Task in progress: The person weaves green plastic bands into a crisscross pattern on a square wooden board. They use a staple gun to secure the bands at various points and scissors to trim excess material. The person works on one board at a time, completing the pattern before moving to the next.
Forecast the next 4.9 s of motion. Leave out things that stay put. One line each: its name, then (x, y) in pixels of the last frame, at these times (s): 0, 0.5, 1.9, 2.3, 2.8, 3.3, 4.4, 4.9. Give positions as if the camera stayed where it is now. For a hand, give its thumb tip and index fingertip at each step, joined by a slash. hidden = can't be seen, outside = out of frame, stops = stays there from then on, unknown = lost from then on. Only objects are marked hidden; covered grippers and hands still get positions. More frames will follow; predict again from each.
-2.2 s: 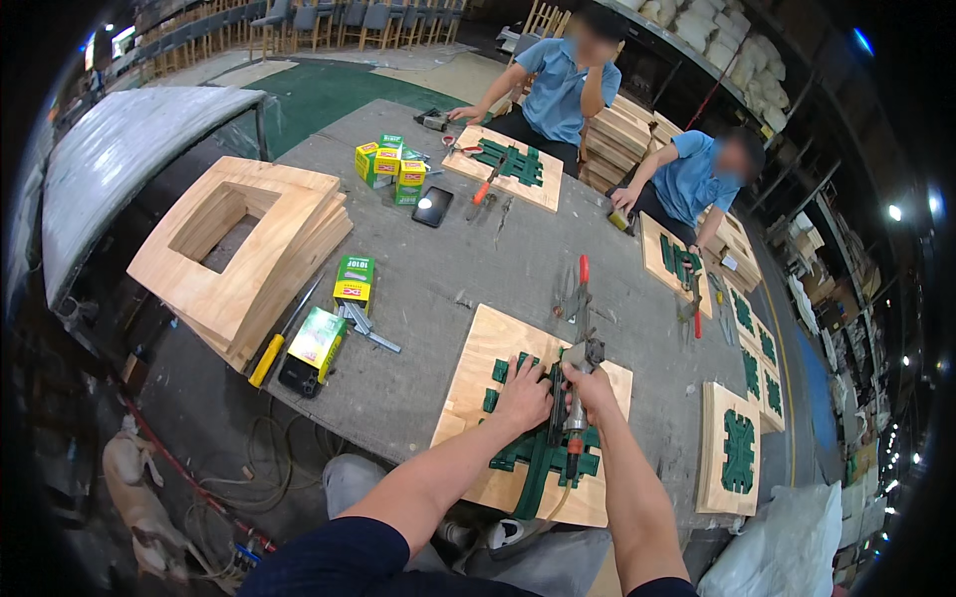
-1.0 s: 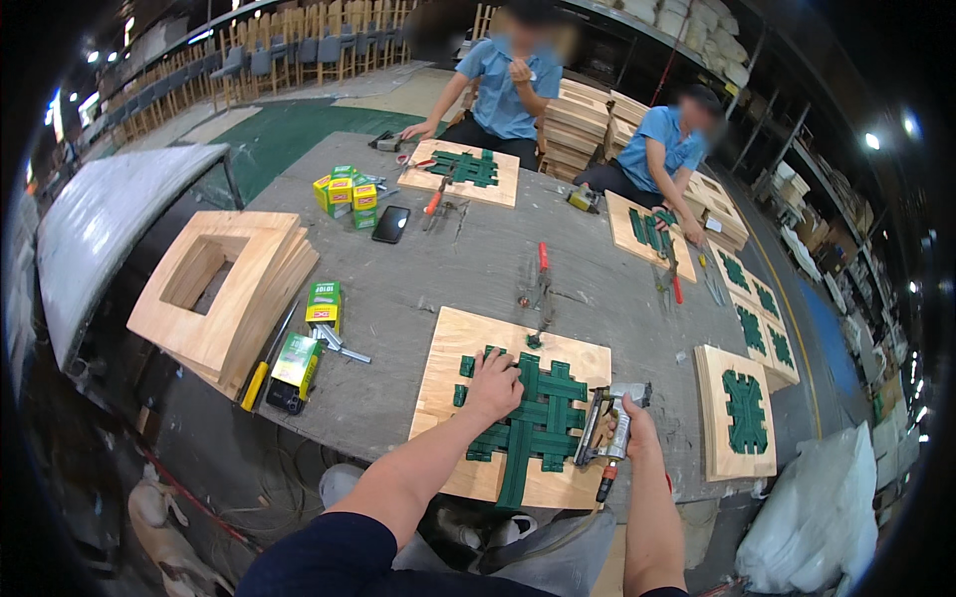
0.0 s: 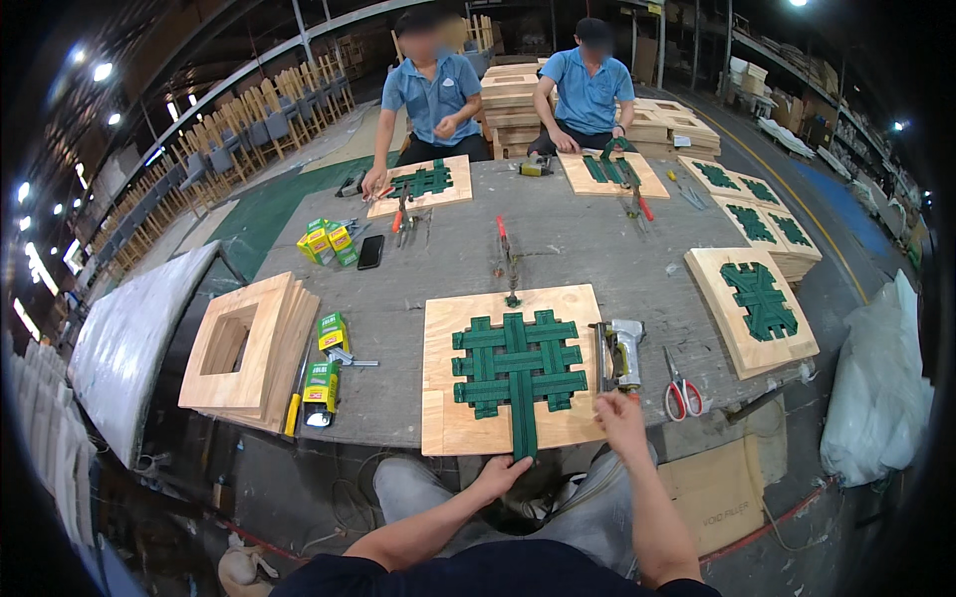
long green webbing band: (524, 433) (529, 465) (526, 440) (528, 444) (529, 448) (529, 441) (532, 440) (539, 434)
left hand: (534, 459)/(536, 462) (539, 514)/(551, 523) (513, 453)/(537, 418) (513, 450)/(541, 422) (514, 454)/(541, 425) (521, 486)/(522, 476) (539, 459)/(540, 454) (548, 455)/(542, 444)
right hand: (598, 401)/(595, 397) (529, 411)/(510, 420) (525, 450)/(518, 461) (526, 453)/(520, 464) (529, 460)/(523, 471) (526, 457)/(522, 475) (608, 387)/(609, 395) (624, 346)/(631, 339)

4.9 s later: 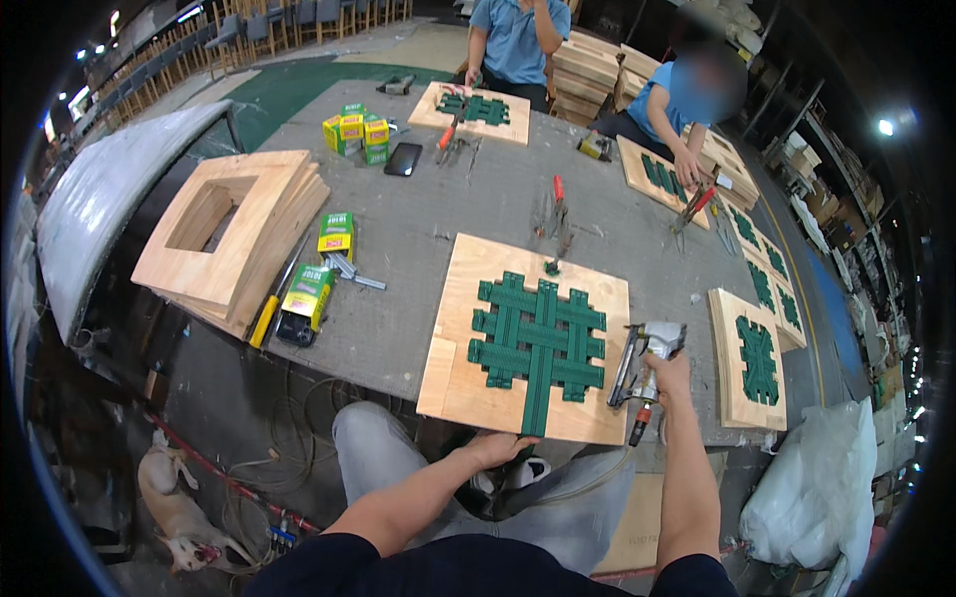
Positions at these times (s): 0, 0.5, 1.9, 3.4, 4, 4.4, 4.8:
silver pneumatic staple gun: (647, 363) (575, 434) (548, 437) (564, 425) (553, 429) (627, 430) (642, 389)
long green webbing band: (535, 415) (540, 419) (537, 419) (503, 406) (502, 405) (500, 417) (530, 397)
left hand: (538, 439)/(530, 424) (541, 441)/(538, 423) (535, 439)/(531, 424) (549, 345)/(547, 358) (550, 346)/(549, 360) (538, 374)/(525, 381) (534, 412)/(523, 407)
right hand: (645, 355)/(651, 350) (565, 415)/(566, 414) (538, 423)/(543, 419) (545, 415)/(549, 413) (531, 412)/(539, 408) (617, 395)/(612, 399) (633, 351)/(622, 360)

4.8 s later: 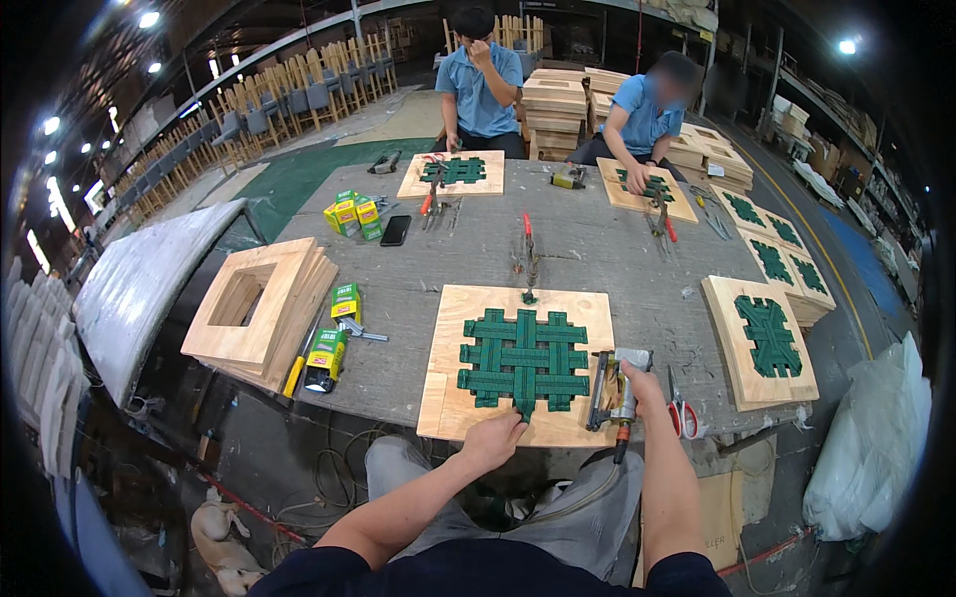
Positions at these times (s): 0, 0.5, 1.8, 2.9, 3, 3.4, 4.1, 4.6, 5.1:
silver pneumatic staple gun: (620, 387) (624, 386) (624, 386) (624, 386) (626, 390) (666, 388) stops
red-handled scissors: (680, 410) (674, 406) (566, 412) (693, 410) stops
long green webbing band: (521, 413) (513, 418) (496, 428) (470, 486) (457, 483) (421, 496) (354, 397) (331, 357) (408, 377)
left hand: (525, 426)/(517, 424) (522, 415)/(516, 413) (516, 367)/(525, 382) (468, 460)/(472, 459) (470, 454)/(475, 450) (411, 471)/(420, 458) (396, 539)/(342, 454) (392, 451)/(353, 373) (372, 384)/(336, 289)
right hand: (624, 357)/(619, 369) (668, 416)/(685, 403) (575, 427)/(572, 402) (643, 392)/(657, 391) (626, 392)/(645, 389) (664, 389)/(684, 378) (645, 436)/(647, 406) (592, 449)/(595, 431) (726, 396)/(727, 351)

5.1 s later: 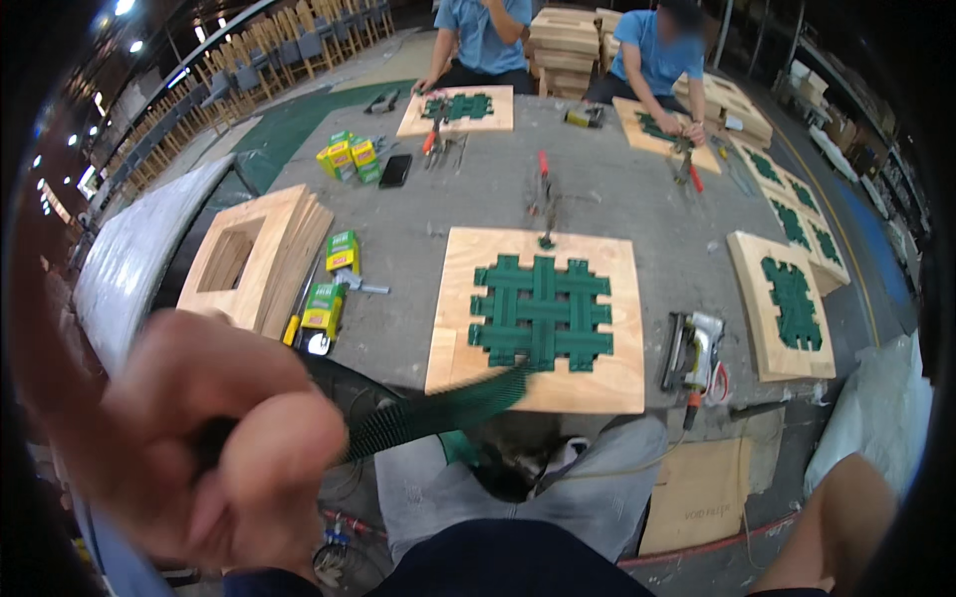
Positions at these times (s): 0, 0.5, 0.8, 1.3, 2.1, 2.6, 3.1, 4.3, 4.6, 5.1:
square wooden board with green weave: (539, 316) (541, 318) (531, 317) (511, 312) stops
long green webbing band: (426, 413) (457, 472) (463, 435) (470, 430) (476, 344) (421, 345) (466, 367) (528, 341) (562, 370) (536, 344)
left hand: (364, 416)/(281, 261) (456, 418)/(471, 433) (440, 382)/(453, 395) (452, 389)/(458, 385) (448, 304)/(445, 275) (342, 271)/(330, 244) (437, 309)/(414, 266) (520, 315)/(513, 307) (525, 318)/(517, 310) (510, 287)/(505, 287)
right hand: (802, 401)/(806, 345) (640, 409)/(642, 415) (611, 415)/(614, 432) (540, 446)/(558, 428) (459, 459)/(465, 401) (522, 452)/(506, 437) (493, 448)/(490, 451) (546, 376)/(549, 352) (505, 332)/(505, 326) (514, 315)/(510, 327)

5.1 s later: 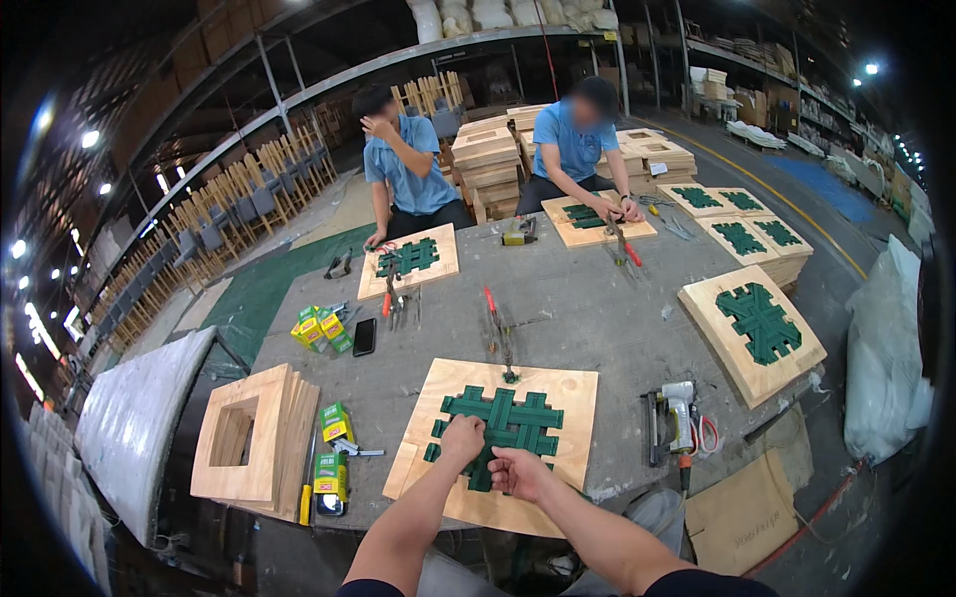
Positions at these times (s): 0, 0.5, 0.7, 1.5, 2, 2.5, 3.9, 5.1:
long green webbing band: (523, 466) (549, 485) (552, 484) (555, 493) (527, 478) (533, 486) (534, 482) (531, 476)
left hand: (486, 423)/(482, 423) (480, 428)/(482, 425) (481, 425)/(482, 425) (482, 422)/(480, 428) (458, 375)/(456, 378) (476, 423)/(471, 385) (461, 396)/(464, 404) (455, 405)/(451, 405)
right hand: (494, 448)/(494, 460) (499, 423)/(485, 438) (493, 425)/(486, 438) (502, 454)/(495, 462) (588, 512)/(593, 514) (575, 521)/(576, 527) (579, 468)/(580, 464) (466, 396)/(467, 393)

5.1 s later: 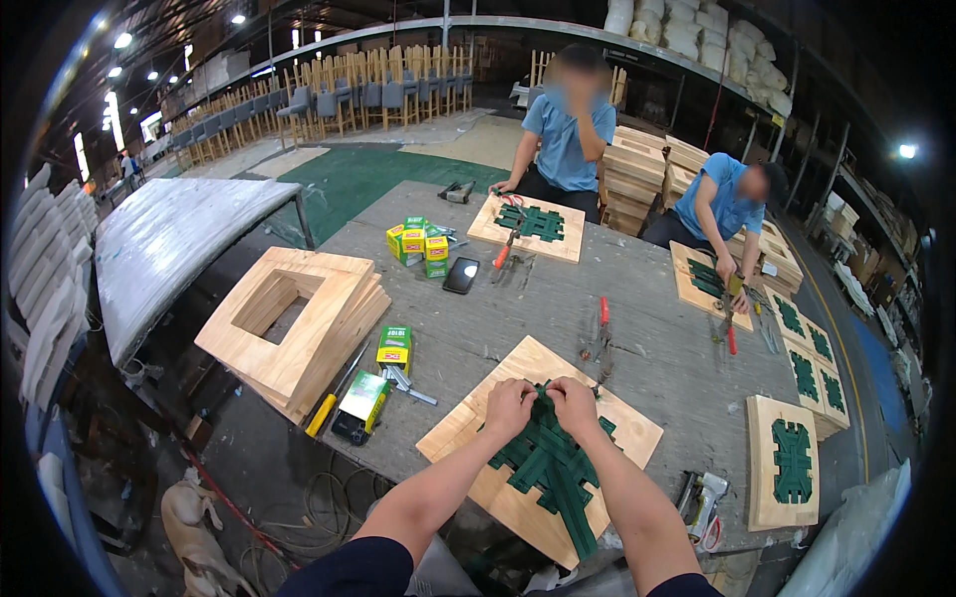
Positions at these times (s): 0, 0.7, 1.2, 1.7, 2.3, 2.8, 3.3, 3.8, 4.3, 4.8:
silver pneumatic staple gun: (702, 504) (702, 504) (702, 504) (698, 511) (699, 510) (703, 426) (603, 386) (573, 389) (570, 394) (563, 394)
right hand: (549, 390)/(551, 387) (543, 379)/(546, 380) (545, 376)/(552, 374) (711, 509)/(716, 514) (700, 503)/(712, 506) (704, 398)/(702, 404) (583, 362)/(591, 366) (550, 370)/(557, 376) (547, 377)/(554, 382) (543, 376)/(549, 381)

